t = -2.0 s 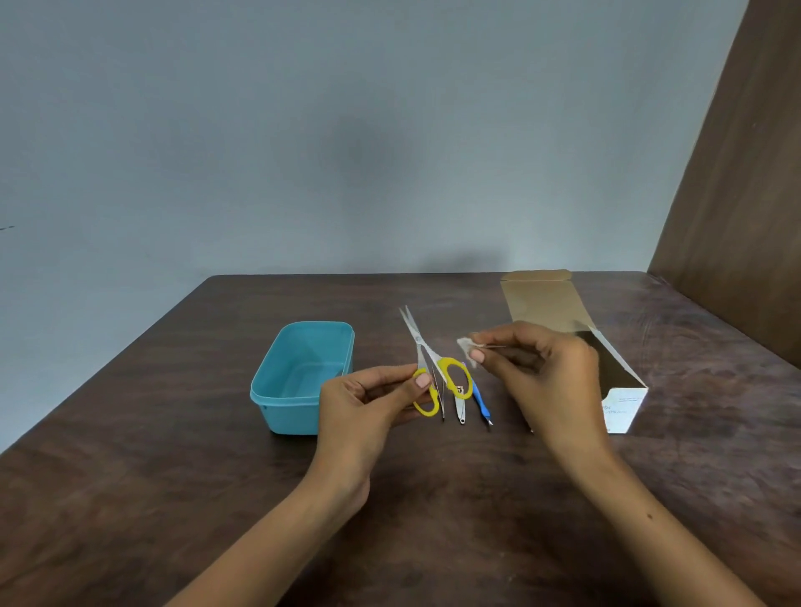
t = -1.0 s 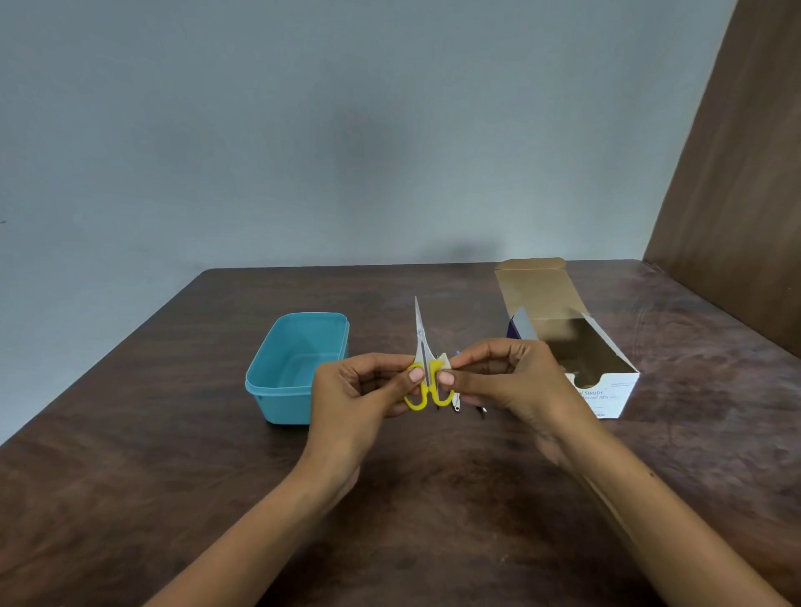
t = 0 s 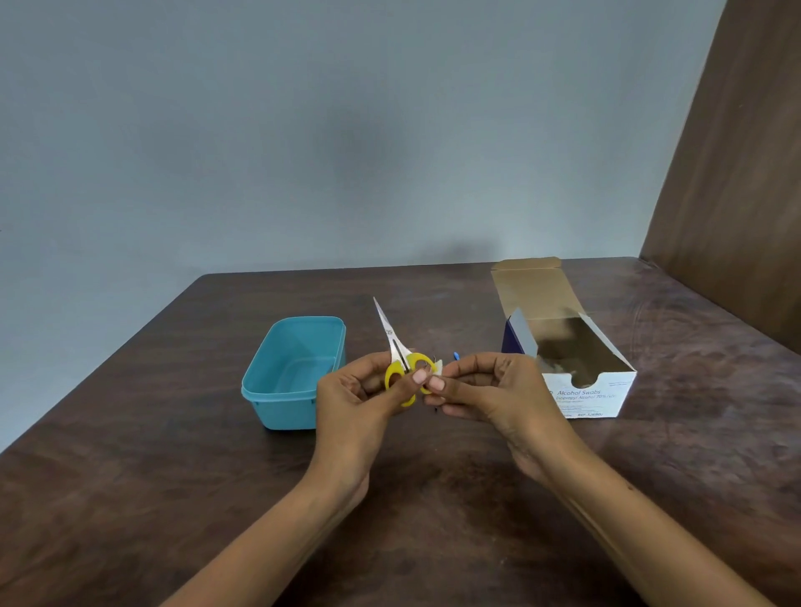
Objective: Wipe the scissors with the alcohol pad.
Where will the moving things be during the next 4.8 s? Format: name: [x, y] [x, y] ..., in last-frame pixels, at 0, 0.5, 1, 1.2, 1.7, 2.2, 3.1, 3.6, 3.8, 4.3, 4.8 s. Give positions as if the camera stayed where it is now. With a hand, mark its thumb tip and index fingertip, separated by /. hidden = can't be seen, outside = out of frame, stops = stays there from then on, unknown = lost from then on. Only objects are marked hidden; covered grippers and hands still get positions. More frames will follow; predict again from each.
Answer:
small yellow-handled scissors: [402, 359] [398, 351] [425, 381] [436, 385] [431, 379] [428, 381] [434, 381] [431, 385] [432, 386] [430, 389] [438, 390]
white alcohol pad: [437, 369] [450, 362] [418, 374] [435, 360] [459, 338] [444, 352] [455, 343] [455, 346] [457, 348] [436, 362] [461, 343]
left hand: [425, 373]/[421, 353] [415, 368]/[416, 346] [434, 396]/[424, 381] [436, 398]/[430, 382] [424, 391]/[425, 373] [423, 394]/[420, 377] [418, 389]/[412, 383] [417, 391]/[410, 389] [419, 393]/[411, 390] [418, 391]/[415, 384] [423, 398]/[419, 391]
right hand: [430, 381]/[435, 378] [448, 368]/[454, 363] [428, 376]/[420, 370] [438, 364]/[435, 357] [467, 336]/[465, 335] [452, 356]/[448, 352] [463, 348]/[457, 341] [465, 353]/[459, 349] [467, 353]/[462, 348] [445, 363]/[437, 359] [469, 345]/[464, 344]

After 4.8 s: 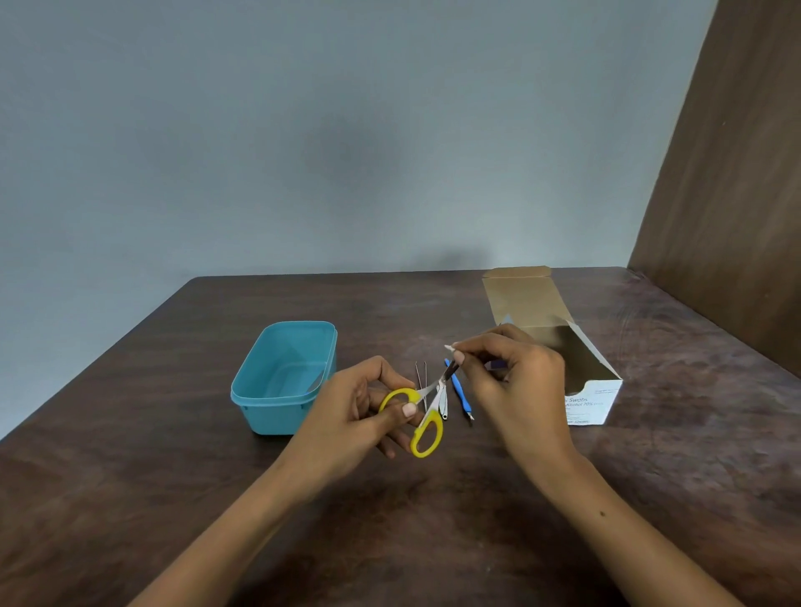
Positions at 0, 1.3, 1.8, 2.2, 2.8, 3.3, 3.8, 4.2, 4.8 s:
small yellow-handled scissors: [428, 397] [418, 368] [415, 377] [422, 380] [418, 377] [407, 371] [406, 363] [416, 373] [402, 354]
white alcohol pad: [452, 350] [450, 333] [437, 348] [448, 333] [422, 363] [408, 380] [397, 405] [409, 367] [397, 385]
left hand: [413, 405]/[409, 398] [407, 359]/[436, 378] [400, 358]/[432, 385] [400, 359]/[444, 388] [402, 365]/[441, 386] [393, 360]/[426, 375] [384, 357]/[421, 368] [404, 365]/[438, 370] [394, 360]/[416, 348]
right hand: [459, 352]/[455, 351] [462, 337]/[456, 327] [448, 353]/[440, 345] [471, 339]/[459, 324] [433, 373]/[422, 359] [419, 386]/[407, 376] [416, 407]/[400, 404] [421, 377]/[410, 365] [413, 394]/[397, 382]

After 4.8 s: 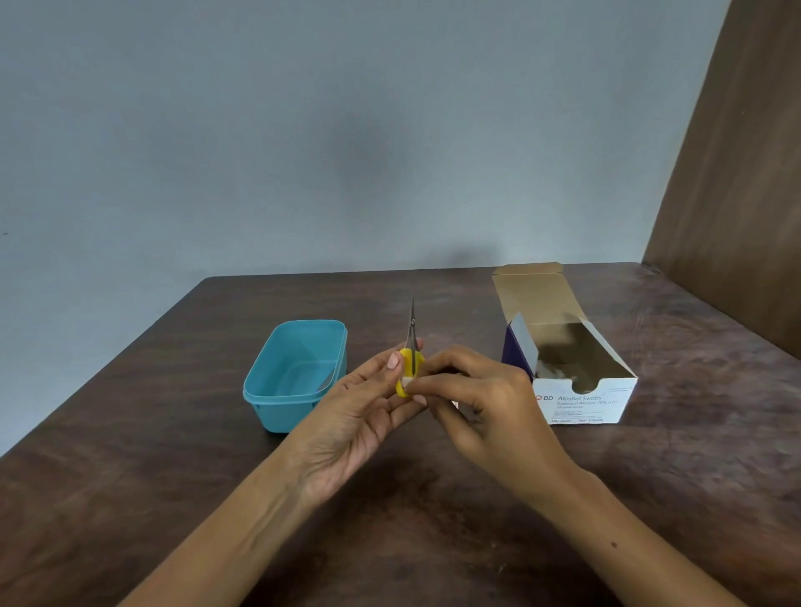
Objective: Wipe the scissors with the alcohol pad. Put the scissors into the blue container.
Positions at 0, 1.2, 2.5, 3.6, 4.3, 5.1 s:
small yellow-handled scissors: [412, 352] [422, 351] [407, 352] hidden [327, 384] [327, 384]
white alcohol pad: [407, 383] [438, 358] [420, 365] [429, 356] [448, 349] [455, 362]
left hand: [404, 358]/[426, 346] [413, 356]/[442, 355] [405, 359]/[415, 343] [334, 346]/[313, 364] [411, 358]/[417, 353] [411, 410]/[423, 398]
right hand: [422, 391]/[406, 380] [444, 363]/[440, 351] [428, 369]/[434, 351] [437, 359]/[442, 364] [454, 349]/[457, 355] [456, 366]/[452, 359]

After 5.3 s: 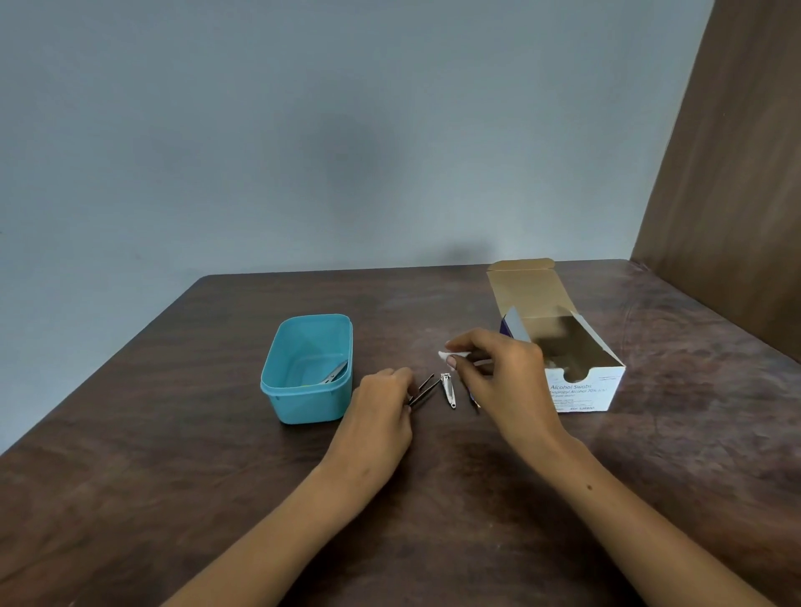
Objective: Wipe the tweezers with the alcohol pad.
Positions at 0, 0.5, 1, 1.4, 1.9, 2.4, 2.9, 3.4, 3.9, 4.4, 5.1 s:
white alcohol pad: [449, 357] [449, 357] [444, 352] [449, 346] [449, 352] [444, 346] [449, 343] [418, 373] [436, 379] [445, 346] [449, 344]
metal tweezers: [424, 390] [434, 363] [437, 348] [445, 349] [436, 342] [434, 342] [440, 364] [409, 375] [442, 379] [445, 349] [448, 346]
left hand: [404, 398]/[417, 393] [415, 381]/[417, 382] [417, 378]/[415, 379] [436, 379]/[433, 363] [425, 368]/[424, 357] [420, 365]/[419, 356] [428, 377]/[412, 377] [423, 373]/[400, 373] [431, 373]/[406, 366] [447, 389]/[440, 380] [428, 374]/[438, 361]
right hand: [449, 354]/[448, 349] [450, 362]/[440, 349] [443, 356]/[445, 346] [449, 349]/[454, 340] [456, 341]/[451, 341] [449, 345]/[445, 337] [470, 346]/[456, 337] [425, 374]/[420, 368] [423, 391]/[437, 374] [436, 358]/[463, 339] [443, 345]/[479, 333]

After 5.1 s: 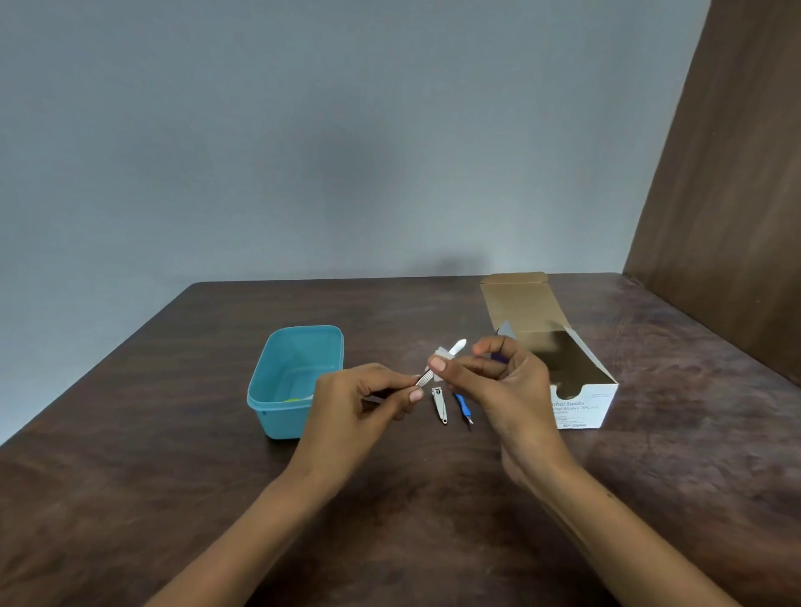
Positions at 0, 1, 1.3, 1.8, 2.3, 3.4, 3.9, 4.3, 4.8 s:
white alcohol pad: [441, 359] [481, 332] [462, 332] [449, 355] [446, 360] [428, 362] [436, 358] [434, 361] [422, 368]
metal tweezers: [439, 362] [427, 354] [427, 360] [423, 371] [419, 359] [421, 376] [425, 377] [424, 376] [425, 363]
left hand: [418, 390]/[429, 377] [402, 376]/[412, 370] [409, 376]/[419, 378] [408, 384]/[419, 380] [401, 376]/[412, 376] [409, 381]/[422, 390] [413, 380]/[428, 391] [413, 382]/[428, 391] [409, 379]/[423, 385]
right hand: [434, 360]/[471, 349] [474, 334]/[511, 331] [461, 339]/[470, 320] [449, 355]/[447, 352] [446, 355]/[444, 352] [435, 360]/[428, 352] [440, 358]/[436, 348] [438, 359]/[433, 349] [428, 366]/[422, 356]

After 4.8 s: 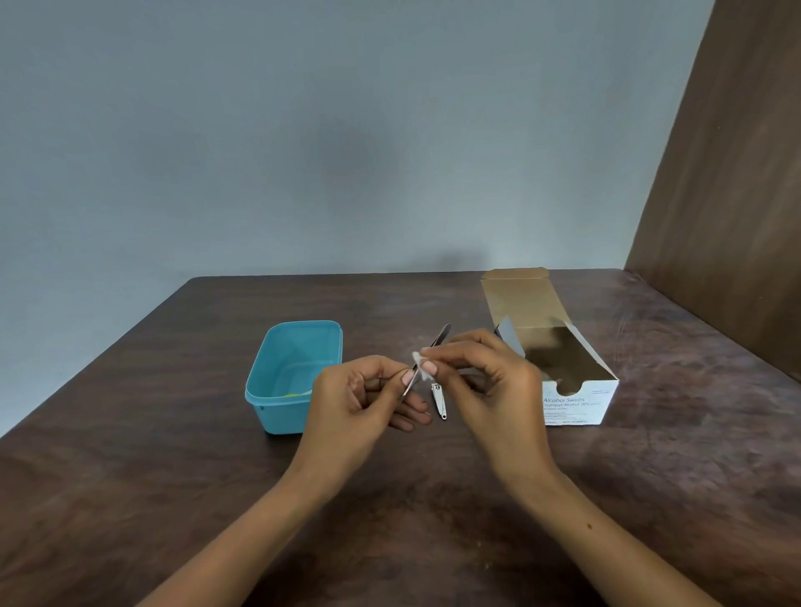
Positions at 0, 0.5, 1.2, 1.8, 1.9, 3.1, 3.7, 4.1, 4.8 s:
white alcohol pad: [422, 364] [436, 364] [427, 378] [422, 370] [421, 371] [421, 388] [411, 400] [412, 401] [420, 386]
metal tweezers: [424, 359] [412, 351] [420, 356] [413, 358] [413, 359] [424, 366] [414, 371] [401, 369] [407, 383]
left hand: [409, 375]/[423, 381] [399, 372]/[408, 372] [407, 381]/[415, 377] [404, 384]/[408, 383] [405, 387]/[410, 385] [414, 402]/[426, 395] [417, 375]/[413, 350] [405, 361]/[399, 355] [403, 367]/[399, 369]
right hand: [428, 362]/[421, 352] [436, 362]/[435, 352] [431, 375]/[428, 369] [434, 363]/[422, 362] [430, 372]/[421, 363] [416, 393]/[443, 375] [401, 400]/[442, 382] [407, 402]/[445, 388] [421, 388]/[452, 380]

